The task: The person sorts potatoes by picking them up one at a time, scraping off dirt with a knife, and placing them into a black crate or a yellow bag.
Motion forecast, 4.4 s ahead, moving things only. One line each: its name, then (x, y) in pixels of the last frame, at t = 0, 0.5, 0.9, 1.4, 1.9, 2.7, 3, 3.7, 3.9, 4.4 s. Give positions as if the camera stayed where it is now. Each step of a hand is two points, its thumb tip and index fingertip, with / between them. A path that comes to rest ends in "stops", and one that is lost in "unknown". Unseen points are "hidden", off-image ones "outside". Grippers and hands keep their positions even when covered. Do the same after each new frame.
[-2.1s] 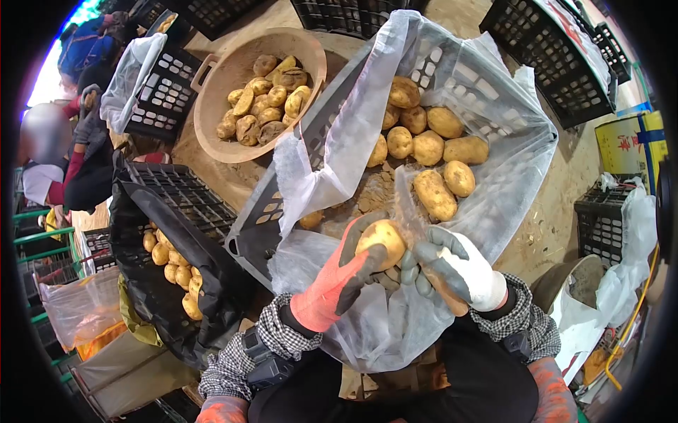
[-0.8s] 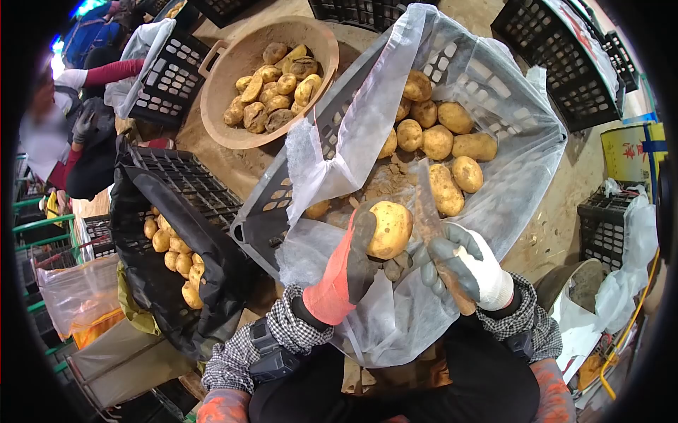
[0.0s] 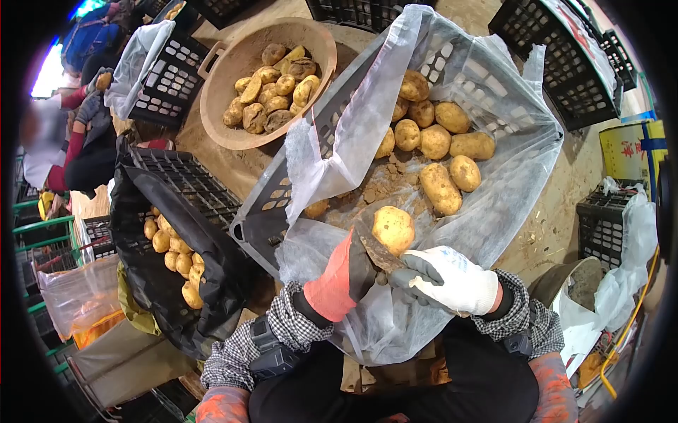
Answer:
wooden-handled knife: (405, 275) (416, 261) (412, 259) (436, 240) (430, 247) (483, 222) (479, 214) (481, 222) (479, 223) (417, 256)
oval yellow potato: (392, 231) (390, 229) (389, 231) (393, 233) (390, 244) hidden hidden hidden hidden hidden
large yellow potato: hidden hidden hidden hidden hidden (410, 267) (396, 268) (403, 269) (418, 226) (380, 223)
left hand: (408, 261)/(385, 209) (407, 257)/(389, 201) (387, 257)/(380, 201) (398, 260)/(388, 200) (399, 266)/(388, 211) (153, 267)/(148, 245) (395, 254)/(399, 234) (393, 276)/(408, 255) (396, 237)/(389, 188) (383, 257)/(368, 192)
right hand: (408, 285)/(401, 262) (423, 274)/(407, 276) (419, 272)/(411, 270) (442, 240)/(428, 253) (435, 253)/(417, 259) (496, 210)/(467, 216) (475, 227)/(466, 212) (487, 210)/(461, 217) (500, 215)/(465, 215) (420, 261)/(414, 261)

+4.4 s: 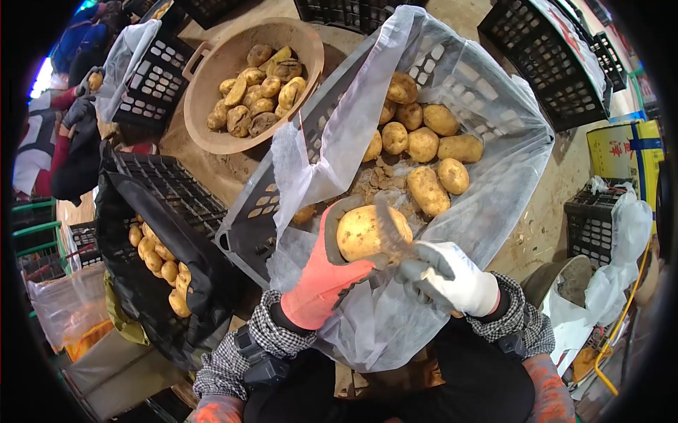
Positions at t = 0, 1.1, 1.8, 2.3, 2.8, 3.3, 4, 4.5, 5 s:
wooden-handled knife: (409, 263) (428, 251) (416, 254) (406, 270) (479, 227) (487, 222) (479, 227) (420, 249) (424, 251)
large yellow potato: (372, 233) (378, 237) (375, 234) (374, 239) (149, 285) hidden hidden hidden hidden
small round potato: (371, 242) (371, 242) (371, 242) (371, 242) (371, 242) (361, 244) (346, 245) (348, 236) (384, 253)
left hand: (376, 266)/(358, 199) (380, 263)/(368, 212) (372, 237)/(370, 201) (352, 222)/(374, 205) (136, 282)/(127, 256) (356, 256)/(371, 240) (348, 238)/(362, 222) (363, 256)/(350, 202) (383, 266)/(385, 228)
right hand: (413, 269)/(406, 269) (434, 284)/(410, 257) (416, 253)/(407, 264) (422, 269)/(401, 259) (493, 207)/(462, 219) (501, 208)/(470, 219) (498, 211)/(463, 224) (429, 255)/(413, 262) (432, 252)/(416, 268)

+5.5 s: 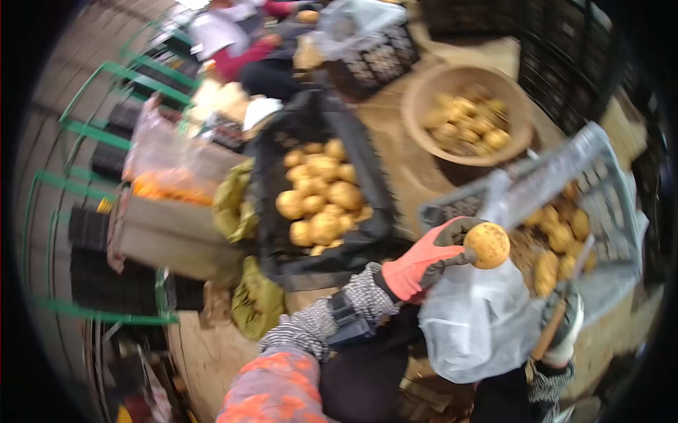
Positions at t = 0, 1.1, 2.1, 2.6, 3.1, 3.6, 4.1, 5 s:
wooden-handled knife: (564, 298) (553, 304) (574, 291) (576, 293) (575, 290) (571, 303) (560, 292) (562, 289)
long yellow potato: (520, 226) (520, 226) (520, 226) (515, 222) (516, 250) (424, 254) (297, 282) (226, 202)
left hand: (465, 262)/(478, 229) (128, 213)/(123, 198) (438, 289)/(457, 276) (514, 240)/(513, 209) (521, 254)/(520, 235) (397, 245)/(432, 235) (269, 281)/(291, 261) (216, 212)/(222, 206)
right hand: (574, 288)/(562, 290) (567, 278)/(558, 281) (582, 279)/(565, 291) (586, 280)/(566, 295) (581, 285)/(565, 300) (583, 287)/(571, 285) (568, 276)/(559, 275) (568, 278)/(561, 279)

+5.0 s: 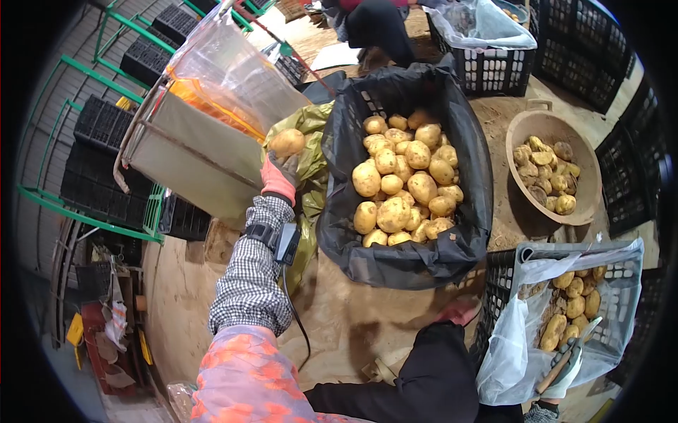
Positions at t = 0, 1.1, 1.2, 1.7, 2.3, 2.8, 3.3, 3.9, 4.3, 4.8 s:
wooden-handled knife: (570, 351) (593, 375) (596, 371) (584, 354) (551, 356) (572, 352) (558, 356) (553, 356) (555, 356) (571, 353)
round yellow potato: hidden hidden hidden (580, 319) (560, 337) (566, 334) (561, 333) (557, 332) (560, 335) (564, 334)
left hand: (273, 150)/(279, 145) (495, 309)/(504, 302) (493, 307)/(503, 299) (586, 298)/(580, 304) (555, 352)/(564, 325) (570, 325)/(570, 321) (551, 354)/(568, 320) (541, 353)/(570, 323) (551, 355)/(568, 325) (572, 323)/(569, 331)
right hand: (578, 344)/(572, 343) (599, 373)/(595, 368) (601, 371)/(594, 367) (587, 359)/(578, 356) (557, 361)/(545, 353) (576, 354)/(564, 352) (562, 357)/(551, 354) (556, 363)/(548, 362) (559, 362)/(546, 362) (576, 353)/(564, 356)

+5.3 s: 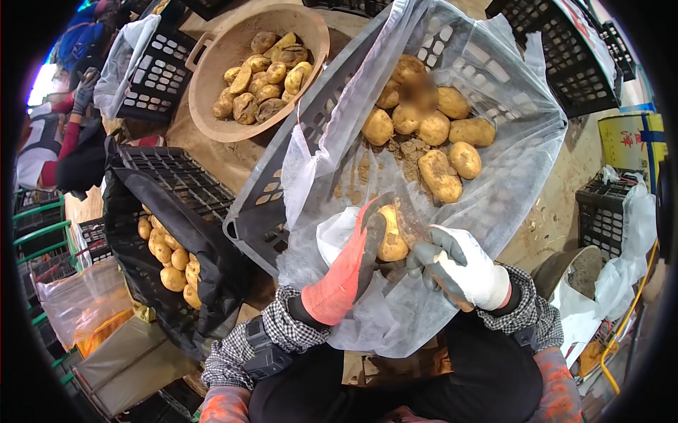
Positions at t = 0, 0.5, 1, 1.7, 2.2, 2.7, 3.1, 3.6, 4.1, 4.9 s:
wooden-handled knife: (423, 254) (454, 232) (524, 223) (520, 174) (452, 223) (443, 225) (436, 239) (468, 229) (511, 207) (446, 229)
round yellow potato: (392, 233) (394, 234) (168, 266) hidden hidden hidden hidden hidden hidden hidden
round yellow potato: (377, 126) (377, 126) (377, 126) (378, 146) (407, 216) (400, 221) (396, 234) (203, 260) hidden hidden
mud-spotted round potato: (406, 118) (406, 118) (406, 118) (406, 118) (406, 118) (406, 118) (406, 118) (406, 118) (406, 118) (411, 212)
left hand: (373, 218)/(392, 210) (377, 235)/(390, 206) (145, 268)/(141, 244) (371, 164)/(373, 134) (398, 255)/(395, 180) (409, 268)/(378, 175) (402, 273)/(387, 183) (205, 271)/(186, 226) (405, 163)/(405, 124) (423, 253)/(400, 173)
right hand: (424, 257)/(418, 261) (462, 225)/(440, 237) (539, 199)/(515, 214) (529, 164)/(504, 187) (470, 220)/(449, 223) (450, 224)/(436, 235) (444, 241)/(427, 249) (479, 204)/(456, 228) (525, 183)/(503, 204) (452, 233)/(438, 240)

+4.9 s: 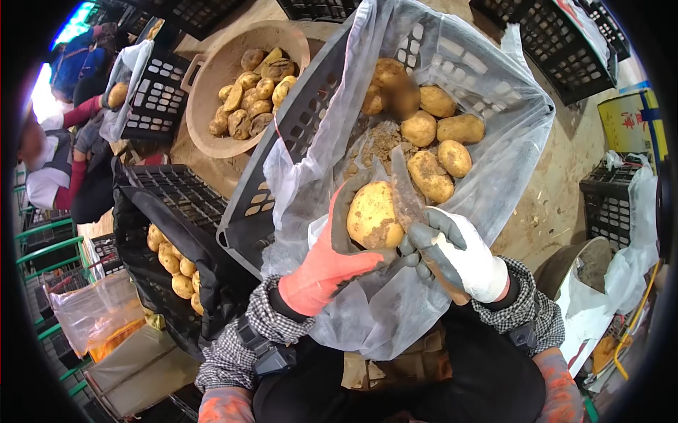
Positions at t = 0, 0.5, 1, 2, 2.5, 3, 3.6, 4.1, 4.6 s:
wooden-handled knife: (416, 231) (408, 239) (411, 234) (411, 227) (398, 247) (405, 237) (401, 240) (416, 231) (413, 228)
mud-spotted round potato: (376, 216) (371, 218) (370, 220) (362, 221) (371, 227) (370, 220) (370, 222) (369, 224) (359, 215)
left hand: (389, 256)/(368, 178) (378, 264)/(361, 187) (377, 262)/(360, 186) (383, 255)/(360, 186) (384, 261)/(361, 192) (367, 236)/(360, 187) (356, 227)/(358, 189) (376, 259)/(366, 193) (384, 250)/(353, 187)
right hand: (420, 234)/(410, 242) (407, 253)/(397, 252) (411, 245)/(399, 246) (413, 225)/(405, 238) (400, 249)/(406, 268) (403, 243)/(398, 258) (406, 255)/(393, 255) (419, 237)/(400, 236) (415, 220)/(408, 241)

